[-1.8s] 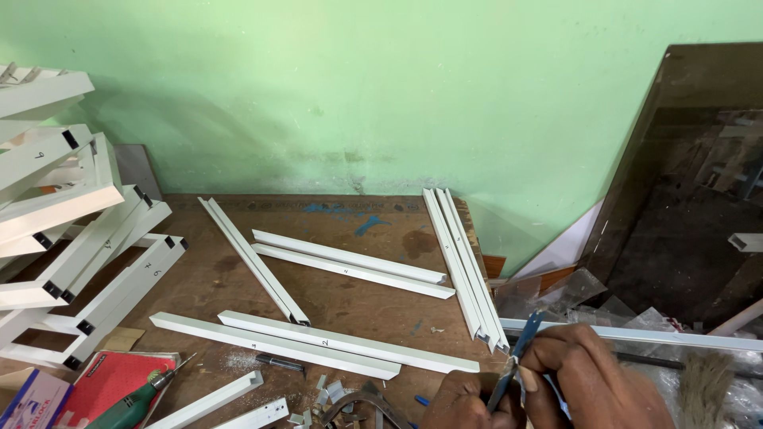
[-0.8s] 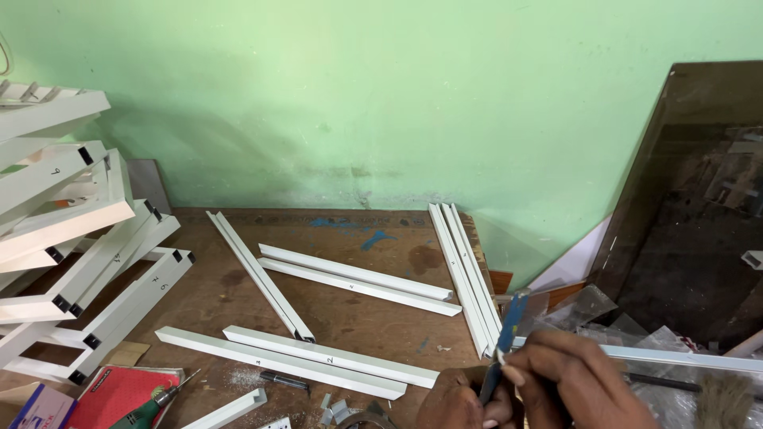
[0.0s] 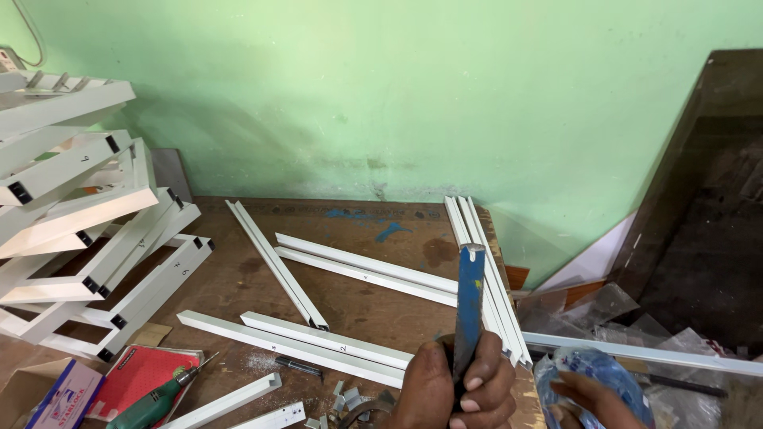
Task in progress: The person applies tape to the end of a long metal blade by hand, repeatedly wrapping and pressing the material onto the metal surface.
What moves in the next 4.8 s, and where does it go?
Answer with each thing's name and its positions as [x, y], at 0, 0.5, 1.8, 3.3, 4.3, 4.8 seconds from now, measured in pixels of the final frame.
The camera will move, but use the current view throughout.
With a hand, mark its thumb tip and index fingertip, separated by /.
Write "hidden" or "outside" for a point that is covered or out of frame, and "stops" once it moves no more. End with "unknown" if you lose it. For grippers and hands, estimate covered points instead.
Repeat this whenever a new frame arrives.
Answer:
blue hacksaw blade: [467, 334] [435, 352] [466, 425] [424, 397] stops
hacksaw with red handle: [367, 410] [367, 410] [367, 410] [401, 343] [360, 319] [362, 325]
left hand: [463, 324]/[470, 375] [431, 276]/[430, 295] outside [390, 314]/[410, 313] [426, 386]/[418, 384] [431, 404]/[432, 393]
right hand: [554, 394]/[555, 366] [573, 417]/[588, 376] outside outside [421, 374]/[443, 362] [454, 379]/[445, 357]

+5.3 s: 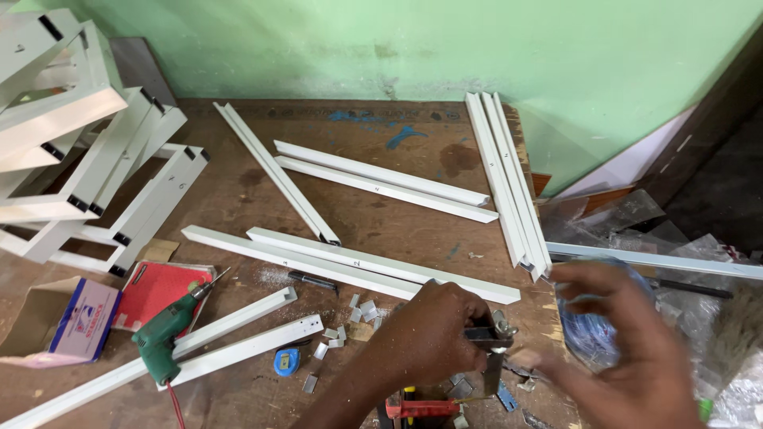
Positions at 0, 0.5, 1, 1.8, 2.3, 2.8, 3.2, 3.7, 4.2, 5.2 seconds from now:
hacksaw with red handle: [465, 369] [455, 372] [458, 363] [454, 362] [456, 366] [454, 360] [453, 360] [456, 364] [456, 363] [463, 374]
left hand: [475, 367]/[478, 343] [472, 362]/[479, 342] [467, 355]/[481, 325] [468, 342]/[471, 311] [466, 341]/[466, 314] [466, 333]/[462, 311] [462, 334]/[461, 311] [461, 330]/[468, 314] [467, 334]/[467, 316] [475, 343]/[472, 331]
right hand: [539, 325]/[564, 259] [547, 293]/[588, 225] [538, 328]/[537, 288] [491, 345]/[491, 321] [490, 346]/[493, 339] [487, 345]/[496, 335] [476, 342]/[492, 335] [491, 343]/[489, 336] [489, 346]/[493, 338] [496, 353]/[497, 351]

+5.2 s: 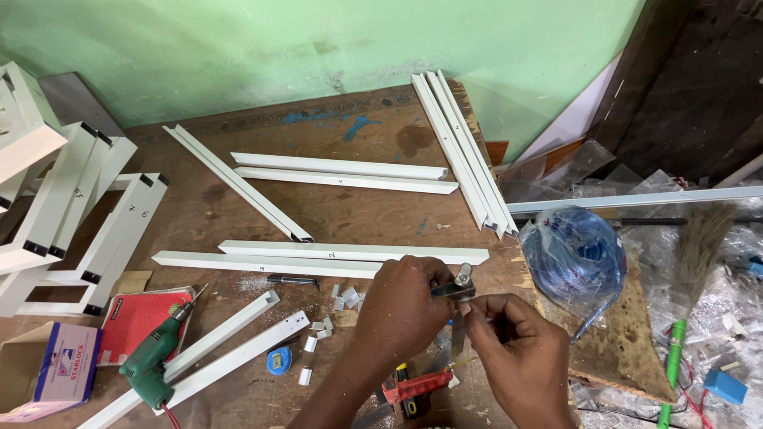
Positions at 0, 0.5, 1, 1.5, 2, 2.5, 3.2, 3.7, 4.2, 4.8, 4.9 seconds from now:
left hand: [448, 307]/[445, 296] [449, 305]/[445, 298] [443, 302]/[446, 293] [440, 303]/[440, 298] [443, 306]/[444, 299] [442, 305]/[443, 298] [439, 306]/[441, 300] [438, 302]/[439, 292] [435, 302]/[438, 284] [466, 312]/[452, 292] [467, 310]/[451, 290]
right hand: [471, 313]/[472, 312] [465, 321]/[477, 309] [480, 314]/[473, 315] [466, 316]/[459, 318] [467, 318]/[468, 316] [463, 325]/[474, 313] [465, 320]/[461, 319] [464, 327]/[472, 310] [472, 311]/[465, 302] [478, 313]/[482, 307] [481, 312]/[483, 299]

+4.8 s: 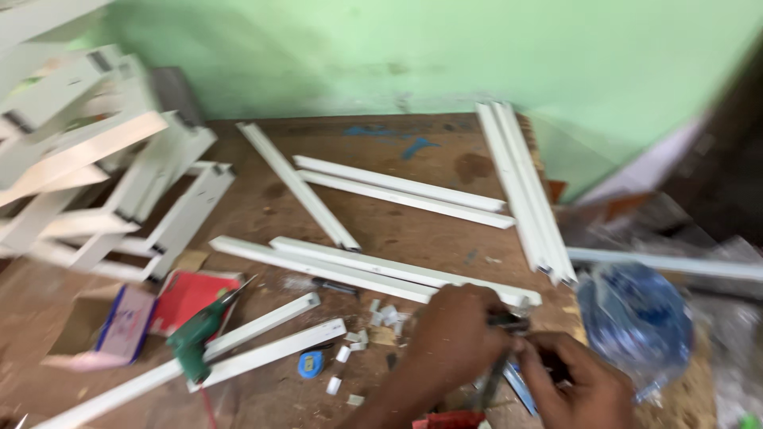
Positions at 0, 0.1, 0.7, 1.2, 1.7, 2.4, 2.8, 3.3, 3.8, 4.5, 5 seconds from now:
hacksaw with red handle: [489, 372] [499, 368] [492, 356] [489, 374] [488, 373] [487, 371] [485, 374] [485, 376] [484, 376] [485, 378] [484, 383]
left hand: [515, 345]/[501, 323] [516, 343]/[500, 320] [514, 335]/[500, 318] [503, 350]/[498, 332] [499, 348]/[492, 332] [493, 337]/[487, 332] [486, 337]/[488, 323] [487, 341]/[491, 326] [485, 336]/[486, 324] [494, 344]/[490, 335] [487, 350]/[489, 339]
right hand: [525, 350]/[529, 344] [526, 349]/[530, 336] [528, 329]/[531, 325] [508, 361]/[518, 341] [516, 347]/[514, 354] [516, 351]/[511, 351] [511, 353]/[519, 344] [506, 361]/[520, 353] [512, 359]/[515, 352] [508, 361]/[521, 352] [512, 358]/[505, 362]

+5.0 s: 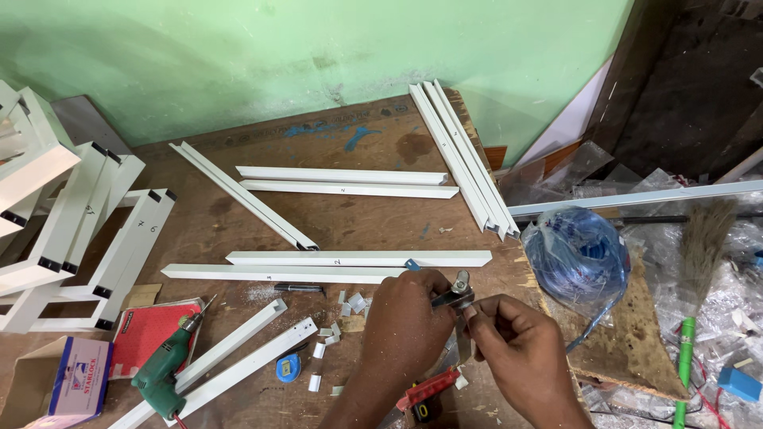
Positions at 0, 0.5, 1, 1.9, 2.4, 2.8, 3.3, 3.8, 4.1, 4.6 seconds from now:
blue hacksaw blade: [414, 267] [414, 267] [414, 267] [414, 267] [414, 267] [426, 300] [381, 286] stops
hacksaw with red handle: [448, 342] [451, 342] [439, 338] [389, 381] [277, 403] [269, 396] [287, 404] [290, 401] [269, 388] [289, 367]
left hand: [444, 311]/[445, 300] [452, 311]/[447, 297] [438, 303]/[441, 278] [353, 354]/[358, 326] [203, 373]/[224, 353] [181, 372]/[202, 353] [179, 387]/[195, 367] [217, 388]/[229, 367] [252, 367]/[255, 349] [266, 336]/[272, 314]
right hand: [470, 313]/[466, 319] [475, 318]/[474, 320] [465, 310]/[457, 305] [384, 345]/[402, 346] [337, 344]/[336, 321] [477, 356]/[488, 343] [456, 337]/[452, 345] [380, 341]/[375, 338] [281, 370]/[284, 356] [294, 343]/[294, 331]

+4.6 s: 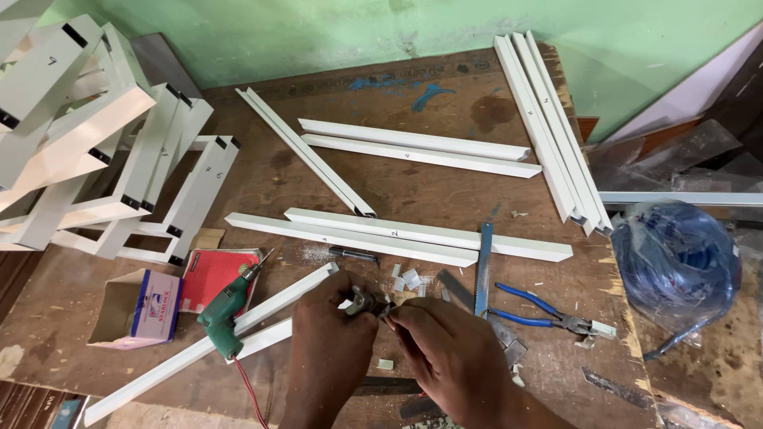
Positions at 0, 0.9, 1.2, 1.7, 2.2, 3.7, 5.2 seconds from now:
hacksaw with red handle: [387, 357] [396, 341] [394, 335] [418, 330] [468, 372] [468, 370] [474, 376]
left hand: [363, 317]/[368, 293] [350, 287]/[364, 273] [344, 268]/[358, 257] [394, 278]/[407, 263] [449, 351]/[452, 330] [463, 359]/[464, 323] [467, 355]/[476, 324]
right hand: [394, 331]/[396, 318] [504, 283]/[501, 275] [504, 331]/[506, 331] [499, 334]/[507, 345] [506, 375]/[502, 376] [506, 357]/[507, 362] [498, 374]/[504, 383]

